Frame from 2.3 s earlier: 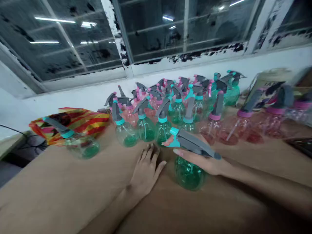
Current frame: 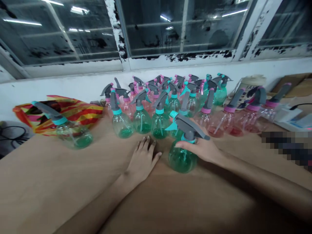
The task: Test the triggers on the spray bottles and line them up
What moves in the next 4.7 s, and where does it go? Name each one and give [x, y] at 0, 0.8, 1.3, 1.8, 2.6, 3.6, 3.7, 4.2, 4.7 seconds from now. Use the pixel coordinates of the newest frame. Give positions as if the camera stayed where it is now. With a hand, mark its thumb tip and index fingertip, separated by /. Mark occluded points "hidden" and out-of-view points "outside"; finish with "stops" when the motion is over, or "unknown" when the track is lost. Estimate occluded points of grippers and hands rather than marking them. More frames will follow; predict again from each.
green spray bottle with grey and teal trigger: [184, 147] [92, 131] [103, 128] [98, 131] [96, 127] stops
green spray bottle with grey and teal trigger: [120, 118] [120, 118] [120, 118] [120, 118] [116, 126] [164, 155] [167, 156] [194, 157] [194, 144]
right hand: [175, 145]/[175, 124] [58, 125]/[80, 122] [82, 123]/[93, 122] [81, 129]/[88, 121] [110, 125]/[121, 113] [166, 162]/[167, 142] [170, 164]/[170, 144] [181, 145]/[178, 127] [182, 130]/[174, 123]

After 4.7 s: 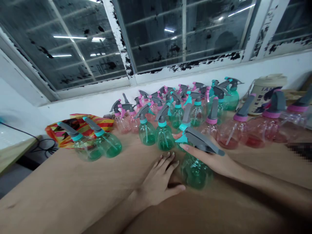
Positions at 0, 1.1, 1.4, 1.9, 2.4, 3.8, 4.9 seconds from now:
green spray bottle with grey and teal trigger: [197, 162] [200, 165] [200, 165] [202, 166] hidden [201, 168] hidden
right hand: [183, 146]/[175, 138] [186, 151]/[183, 153] [185, 152]/[176, 143] [185, 154]/[183, 152] unknown

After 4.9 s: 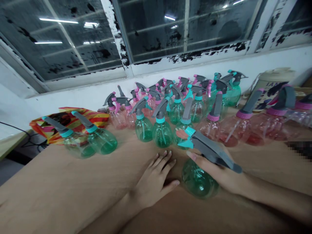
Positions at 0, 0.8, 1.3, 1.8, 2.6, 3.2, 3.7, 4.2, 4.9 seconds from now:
green spray bottle with grey and teal trigger: hidden [202, 170] [201, 169] [203, 168] [118, 137] [121, 135] stops
left hand: [179, 184]/[176, 161] [179, 183]/[176, 161] [179, 184]/[176, 162] [180, 186]/[176, 165] [182, 188]/[176, 168] [183, 190]/[176, 168] [181, 188]/[176, 169] stops

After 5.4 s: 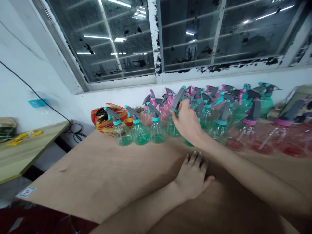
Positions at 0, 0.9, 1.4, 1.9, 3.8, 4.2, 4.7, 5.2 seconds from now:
green spray bottle with grey and teal trigger: [175, 118] [191, 134] [248, 165] [245, 165] hidden [243, 164] stops
left hand: [216, 179]/[208, 162] [215, 177]/[208, 162] [212, 174]/[207, 160] [212, 173]/[207, 158] [198, 161]/[197, 150] stops
right hand: [174, 112]/[177, 108] [193, 127]/[202, 122] [256, 160]/[256, 143] [245, 158]/[240, 135] unknown

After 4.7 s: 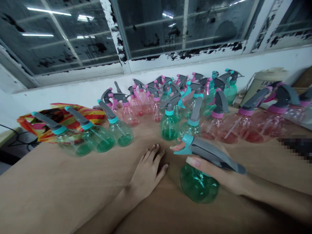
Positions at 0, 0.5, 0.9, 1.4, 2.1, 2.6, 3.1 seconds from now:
right hand: [186, 162]/[179, 155] [186, 160]/[178, 153] [184, 162]/[179, 155] [185, 161]/[183, 157] [183, 160]/[173, 147] [185, 160]/[186, 162] [182, 161]/[173, 145]

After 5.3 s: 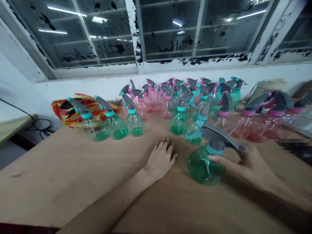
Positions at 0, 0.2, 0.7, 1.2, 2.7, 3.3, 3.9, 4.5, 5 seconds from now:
green spray bottle with grey and teal trigger: [209, 157] [198, 132] [156, 117] [153, 120] [154, 117] stops
green spray bottle with grey and teal trigger: [179, 117] [179, 117] [179, 117] [179, 117] [176, 118] [175, 121] [191, 151] [199, 153] [202, 152]
left hand: [176, 154]/[174, 145] [177, 155]/[174, 146] [177, 156]/[174, 147] [177, 157]/[174, 147] [176, 155]/[174, 146] [176, 155]/[174, 146] [165, 149]/[164, 143] [169, 149]/[167, 142] [173, 152]/[173, 144]
right hand: [212, 158]/[208, 145] [201, 132]/[201, 127] [149, 109]/[157, 114] [150, 111]/[153, 113] [170, 114]/[174, 110] [172, 115]/[177, 115] [199, 148]/[201, 134] [192, 144]/[191, 124] [194, 141]/[185, 130]

